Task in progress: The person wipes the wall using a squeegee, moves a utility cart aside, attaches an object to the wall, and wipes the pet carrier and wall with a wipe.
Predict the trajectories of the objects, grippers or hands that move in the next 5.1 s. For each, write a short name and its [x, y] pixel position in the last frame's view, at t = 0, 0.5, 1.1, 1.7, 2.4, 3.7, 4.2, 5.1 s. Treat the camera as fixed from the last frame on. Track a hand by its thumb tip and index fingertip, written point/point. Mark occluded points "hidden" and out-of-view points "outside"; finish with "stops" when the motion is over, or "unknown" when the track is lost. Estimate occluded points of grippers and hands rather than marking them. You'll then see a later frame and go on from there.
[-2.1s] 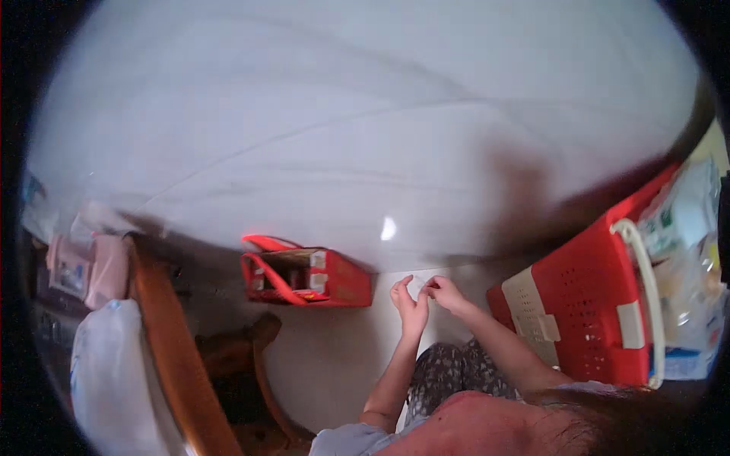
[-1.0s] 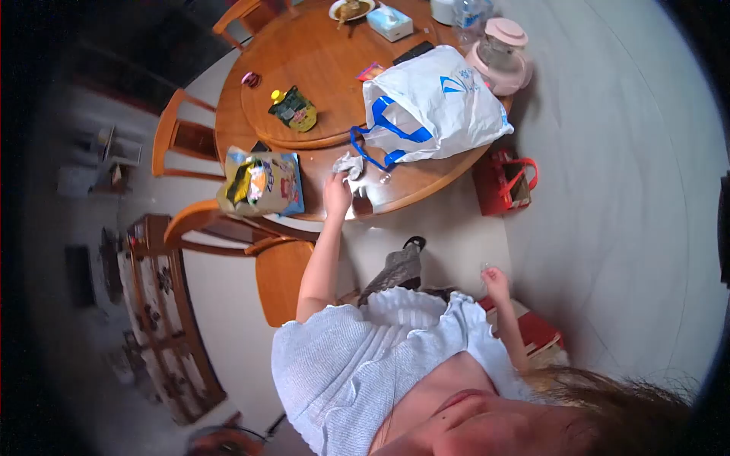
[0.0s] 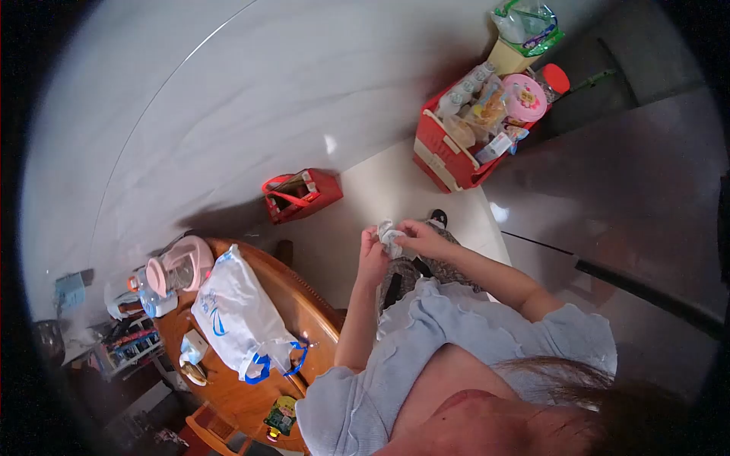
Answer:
crumpled white wipe: [389, 236] [407, 176] [361, 112] [385, 134] [383, 128] [373, 126] [368, 125] [351, 121]
left hand: [384, 242]/[382, 227] [401, 183]/[397, 168] [364, 120]/[366, 113] [387, 142]/[384, 137] [394, 137]/[386, 130] [372, 129]/[374, 127] [370, 129]/[372, 126] [366, 124]/[356, 121]
right hand: [397, 241]/[395, 234] [410, 178]/[408, 180] [401, 160]/[400, 160] [407, 168]/[405, 167] [409, 171]/[408, 168] [405, 174]/[403, 172] [407, 176]/[405, 173] [410, 175]/[409, 174]

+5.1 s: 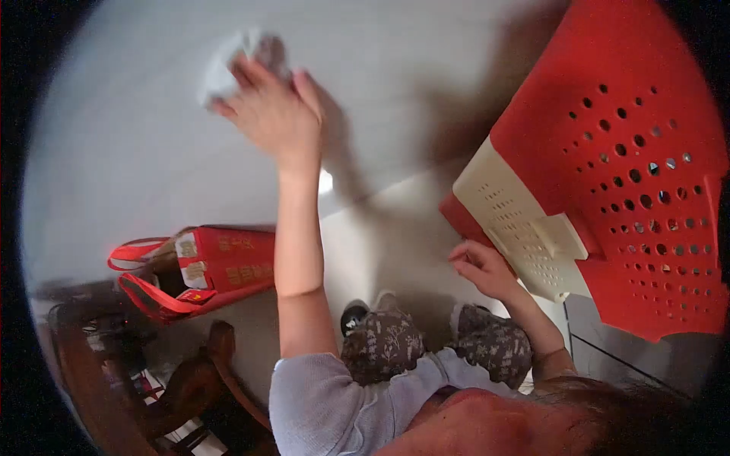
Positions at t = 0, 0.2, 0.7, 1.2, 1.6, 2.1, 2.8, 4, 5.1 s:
crumpled white wipe: [240, 63] [322, 79] [518, 169] [536, 195] [519, 202] [459, 154] [496, 183] [427, 195] [432, 208]
left hand: [305, 75]/[263, 64] [337, 67]/[327, 46] [506, 203]/[512, 181] [532, 241]/[530, 206] [523, 236]/[512, 194] [465, 178]/[449, 144] [505, 234]/[481, 181] [442, 209]/[425, 196] [455, 226]/[428, 206]
right hand: [454, 268]/[451, 261] [450, 269]/[448, 263] [602, 336]/[624, 336] [599, 294]/[609, 287] [564, 280]/[572, 270] [566, 284]/[579, 267] [566, 279]/[576, 266] [571, 278]/[567, 273] [571, 276]/[568, 273]

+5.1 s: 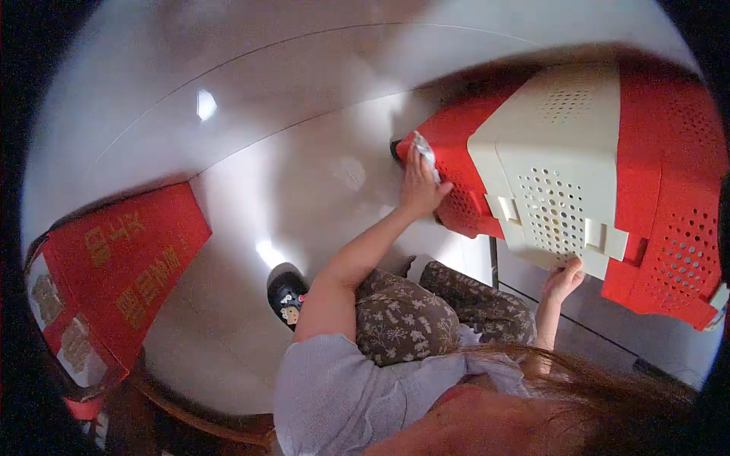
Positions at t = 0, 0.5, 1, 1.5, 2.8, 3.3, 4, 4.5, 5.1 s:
crumpled white wipe: [425, 154] [472, 167] [463, 191] [414, 173] [406, 155] [448, 190] [483, 172] [496, 172] [504, 192]
left hand: [451, 181]/[422, 151] [490, 218]/[474, 172] [476, 215]/[460, 187] [418, 186]/[416, 177] [421, 154]/[411, 155] [463, 212]/[447, 186] [506, 229]/[507, 187] [506, 220]/[513, 182] [516, 207]/[517, 202]

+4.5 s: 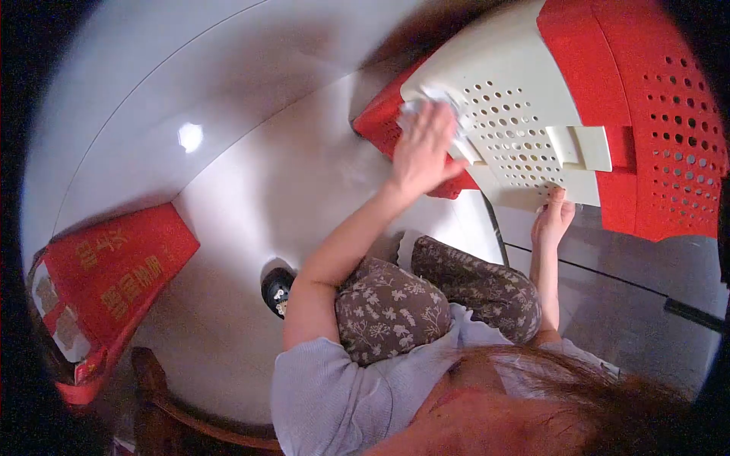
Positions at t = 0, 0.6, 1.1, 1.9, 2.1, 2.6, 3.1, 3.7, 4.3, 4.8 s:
crumpled white wipe: [433, 109] [445, 127] [444, 128] [470, 122] [459, 111] [433, 124] [448, 111] [543, 123] [548, 144] [525, 162]
left hand: [463, 161]/[453, 114] [465, 142]/[463, 134] [460, 133]/[453, 128] [472, 119]/[462, 114] [470, 111]/[463, 106] [446, 87]/[439, 88] [456, 79]/[449, 80] [568, 156]/[577, 148] [561, 177]/[572, 168] [534, 199]/[552, 195]
right hand: [559, 190]/[552, 180] [557, 189]/[554, 178] [558, 190]/[553, 179] [557, 190]/[554, 178] [556, 190]/[553, 179] [556, 191]/[553, 177] [556, 190]/[552, 179] [555, 191]/[549, 179] [554, 189]/[548, 177] [538, 193]/[543, 182]

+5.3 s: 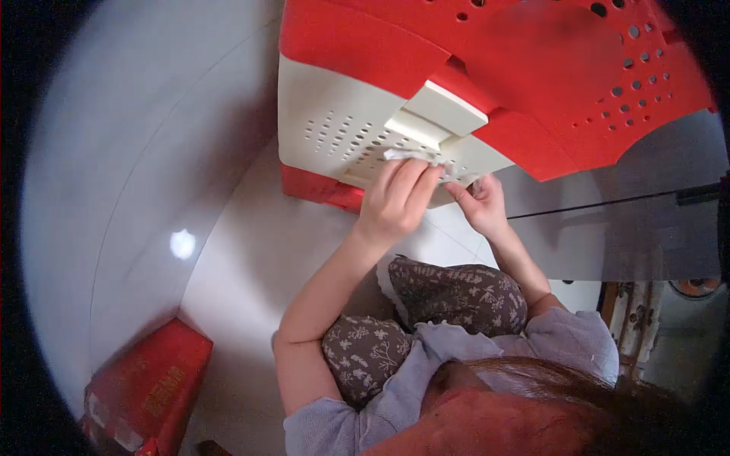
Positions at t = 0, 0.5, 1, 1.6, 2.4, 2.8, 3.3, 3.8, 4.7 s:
crumpled white wipe: [415, 158] [390, 178] [282, 172] [255, 169] [258, 180] [269, 194] [276, 203] [290, 201] [291, 197]
left hand: [427, 177]/[437, 165] [410, 201]/[417, 191] [296, 176]/[285, 171] [256, 176]/[254, 169] [272, 179]/[269, 172] [275, 195]/[268, 184] [269, 198]/[268, 192] [280, 201]/[281, 200] [287, 187]/[288, 187]
right hand: [450, 186]/[451, 171] [454, 189]/[456, 178] [453, 192]/[452, 172] [457, 188]/[458, 163] [467, 187]/[472, 158] stops

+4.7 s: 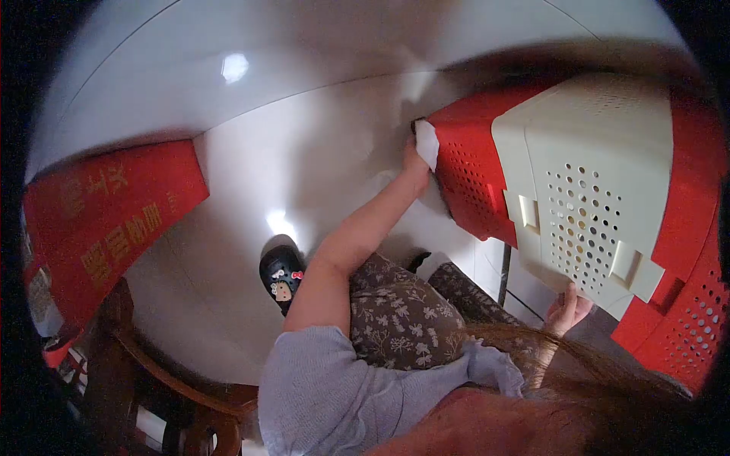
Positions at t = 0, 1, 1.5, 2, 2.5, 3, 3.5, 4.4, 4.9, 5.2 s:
crumpled white wipe: [425, 141] hidden hidden [371, 94] [304, 140] [296, 142] [348, 88] [248, 79] [254, 71] [248, 97]
right hand: [571, 287]/[587, 274] [558, 295]/[570, 280] [548, 297]/[555, 284] [562, 288]/[573, 275] [568, 283]/[579, 269] [569, 285]/[578, 272] [565, 285]/[575, 272] [570, 283]/[575, 270] stops

